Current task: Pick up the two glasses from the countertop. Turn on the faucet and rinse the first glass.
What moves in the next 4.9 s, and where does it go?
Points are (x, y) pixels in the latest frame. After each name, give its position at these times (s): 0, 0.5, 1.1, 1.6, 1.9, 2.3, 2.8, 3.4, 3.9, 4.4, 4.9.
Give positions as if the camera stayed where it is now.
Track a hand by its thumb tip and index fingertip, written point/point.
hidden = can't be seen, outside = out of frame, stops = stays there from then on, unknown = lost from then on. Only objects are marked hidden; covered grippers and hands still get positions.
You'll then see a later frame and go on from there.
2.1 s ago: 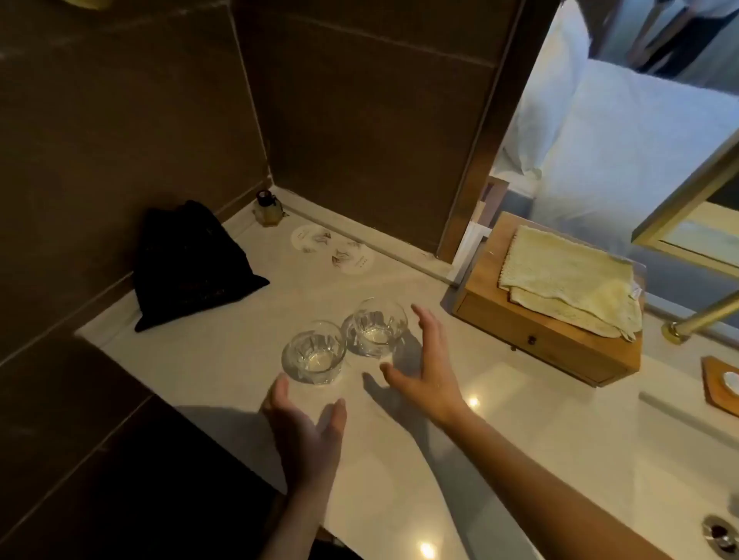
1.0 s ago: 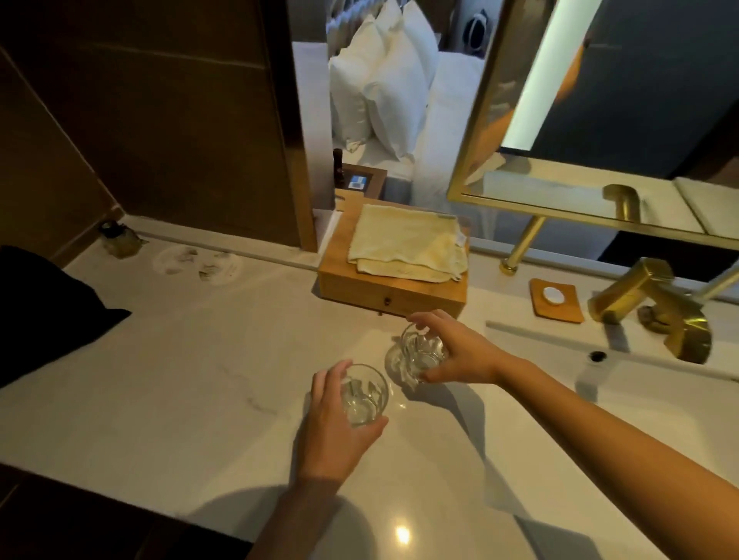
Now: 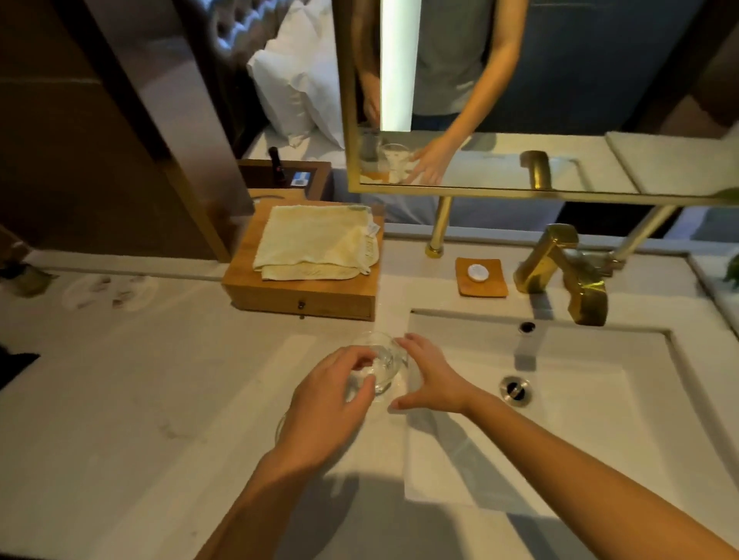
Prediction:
clear drinking glass: (378, 361) (392, 348) (548, 398) (576, 354) (576, 350) (564, 350) (569, 358) (566, 359) (559, 354) (561, 356) (554, 365)
left hand: (374, 374)/(379, 351) (396, 363)/(407, 357) (546, 382)/(557, 384) (563, 339)/(574, 345) (568, 343)/(581, 345) (574, 358)/(579, 354) (597, 358)/(588, 374) (559, 345)/(567, 357) (588, 378)/(557, 337) (546, 375)/(554, 346) (580, 383)/(548, 353)
right hand: (387, 403)/(395, 336) (391, 384)/(398, 339) (569, 412)/(547, 378) (573, 272)/(570, 261) (580, 273)/(577, 271) (583, 325)/(549, 352) (570, 334)/(546, 349) (584, 345)/(552, 341) (559, 339)/(533, 347) (541, 363)/(529, 363) (551, 355)/(544, 368)

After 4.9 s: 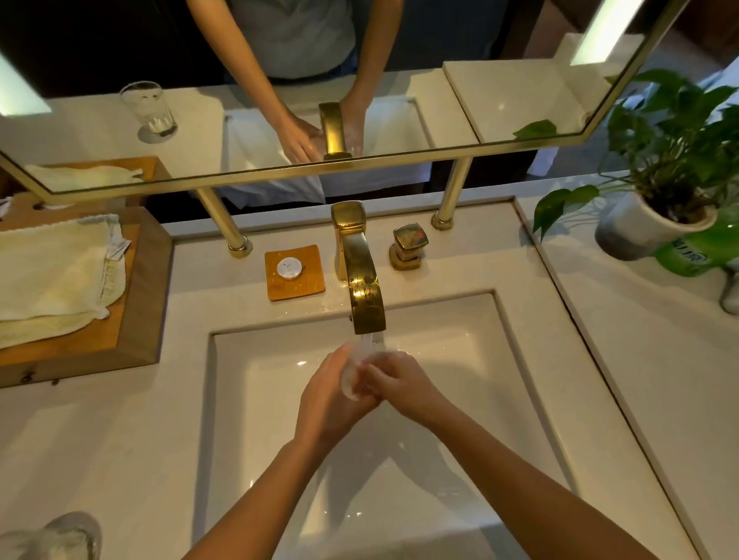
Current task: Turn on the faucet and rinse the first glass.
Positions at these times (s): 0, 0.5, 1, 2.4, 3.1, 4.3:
clear drinking glass: (364, 372) (370, 361) (367, 375) (353, 361) (363, 367) (369, 375)
left hand: (389, 388)/(367, 353) (367, 336)/(369, 337) (367, 348)/(384, 362) (375, 377)/(368, 380) (391, 385)/(390, 376) (374, 398)/(386, 391)
right hand: (357, 362)/(352, 379) (372, 332)/(368, 349) (380, 351)/(372, 360) (373, 349)/(348, 366) (383, 338)/(355, 351) (379, 345)/(352, 369)

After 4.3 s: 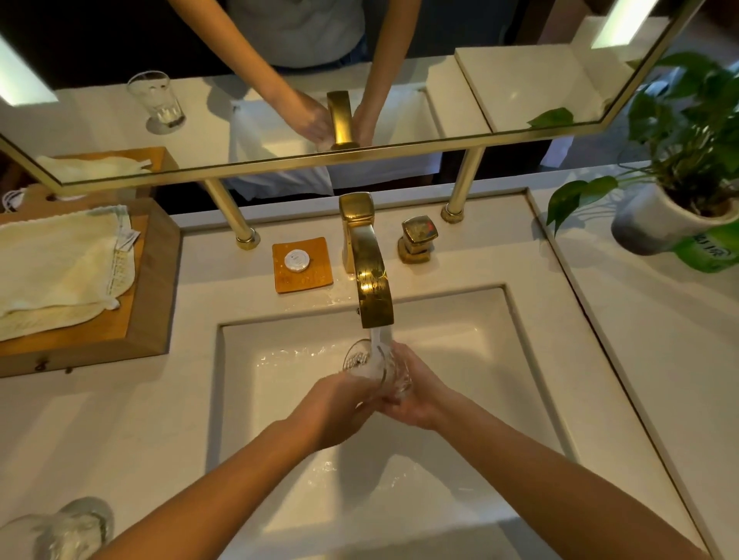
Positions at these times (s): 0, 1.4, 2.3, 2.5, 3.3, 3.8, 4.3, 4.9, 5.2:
clear drinking glass: (376, 368) (373, 348) (390, 355) (395, 360) (396, 371) (392, 394) (413, 393) (492, 282) (510, 261)
left hand: (381, 392)/(394, 385) (391, 352)/(403, 357) (371, 333)/(397, 347) (373, 340)/(394, 344) (373, 353)/(386, 367) (379, 386)/(396, 403) (401, 399)/(412, 401) (517, 298)/(530, 275) (541, 272)/(543, 265)
right hand: (387, 339)/(360, 362) (392, 322)/(380, 354) (388, 328)/(387, 324) (405, 253)/(401, 242) (413, 274)/(411, 245) (377, 438)/(380, 378) (409, 435)/(414, 377) (496, 303)/(505, 268) (527, 277)/(531, 243)

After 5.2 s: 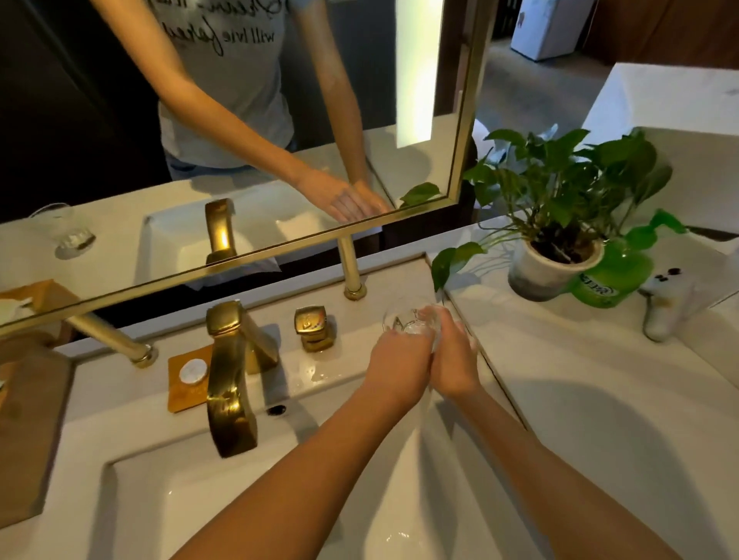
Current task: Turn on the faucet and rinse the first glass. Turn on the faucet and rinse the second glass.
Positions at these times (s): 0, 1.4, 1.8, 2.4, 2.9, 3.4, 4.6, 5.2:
clear drinking glass: (412, 331) (442, 288) stops
clear drinking glass: outside outside outside outside outside outside (298, 455) (293, 459)
left hand: (429, 345)/(433, 336) (356, 476)/(333, 415) outside/(195, 519) outside outside outside (262, 452)/(284, 447) (258, 462)/(276, 483)
right hand: (428, 347)/(426, 311) (386, 447)/(398, 391) outside/(245, 500) outside outside outside (273, 418)/(278, 435) (285, 434)/(267, 488)

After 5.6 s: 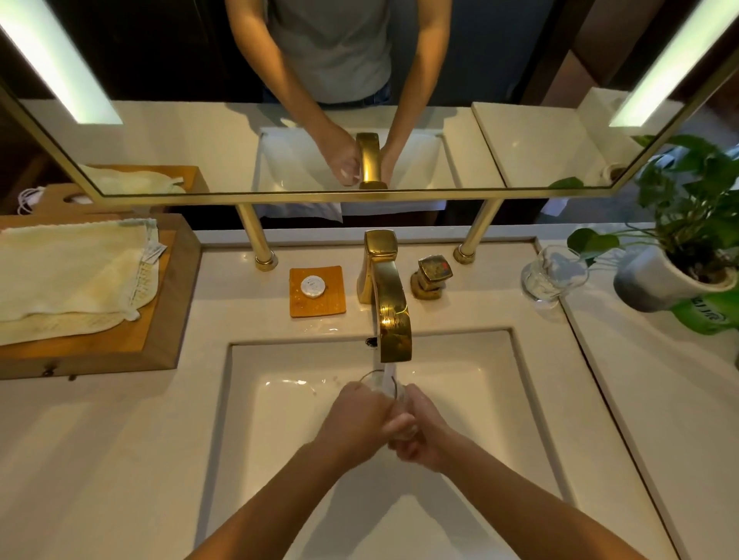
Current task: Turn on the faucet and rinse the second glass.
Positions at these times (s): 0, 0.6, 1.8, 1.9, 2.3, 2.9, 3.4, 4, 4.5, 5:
clear drinking glass: (385, 396) (398, 395) (377, 404) (378, 404) (373, 409) (378, 410) (374, 409) (385, 409) (405, 405) (407, 403)
left hand: (414, 407)/(401, 425) (422, 422)/(392, 364) (391, 394)/(392, 381) (393, 388)/(395, 379) (377, 376)/(402, 401) (384, 384)/(397, 393) (375, 379)/(392, 394) (378, 382)/(382, 395) (397, 385)/(407, 394) (392, 379)/(409, 387)
right hand: (399, 388)/(384, 418) (420, 375)/(410, 382) (375, 376)/(363, 394) (370, 357)/(375, 383) (379, 358)/(381, 380) (380, 362)/(384, 384) (368, 368)/(370, 381) (369, 387)/(374, 379) (415, 307)/(416, 279) (423, 279)/(414, 253)

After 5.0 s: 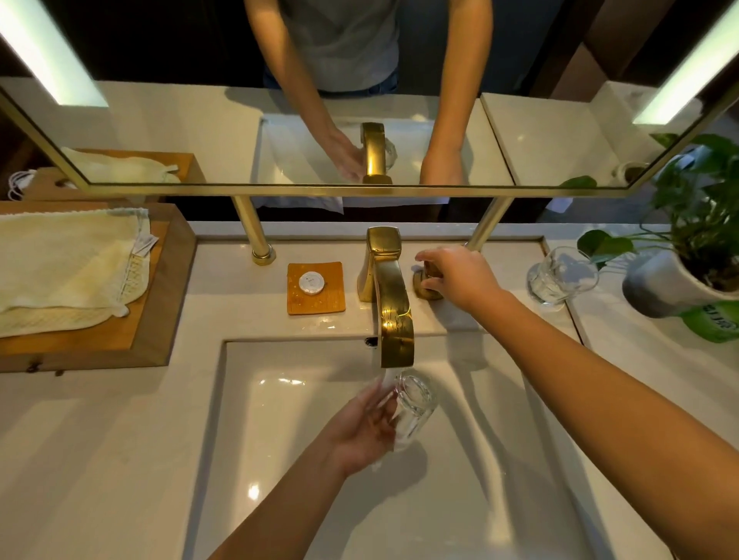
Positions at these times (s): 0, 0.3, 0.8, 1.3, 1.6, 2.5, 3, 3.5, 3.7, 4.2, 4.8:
clear drinking glass: (406, 406) (404, 412) (396, 454) (446, 465) (487, 413) (495, 272) stops
left hand: (391, 382)/(409, 389) (387, 388)/(401, 399) (384, 430)/(413, 439) (424, 479)/(440, 479) (493, 423)/(495, 435) (514, 304)/(517, 275) (543, 312)/(522, 263) (501, 450)/(453, 366) (418, 444)/(381, 386) (157, 443)/(155, 408) (78, 332)/(37, 241)
right hand: (426, 278)/(417, 249) (420, 285)/(414, 254) (382, 501)/(370, 421) (433, 504)/(437, 436) (469, 444)/(481, 399) (504, 295)/(509, 274) (506, 301)/(517, 271) (466, 408)/(466, 358) (410, 438)/(412, 382) (177, 433)/(197, 366) (70, 275)/(128, 238)

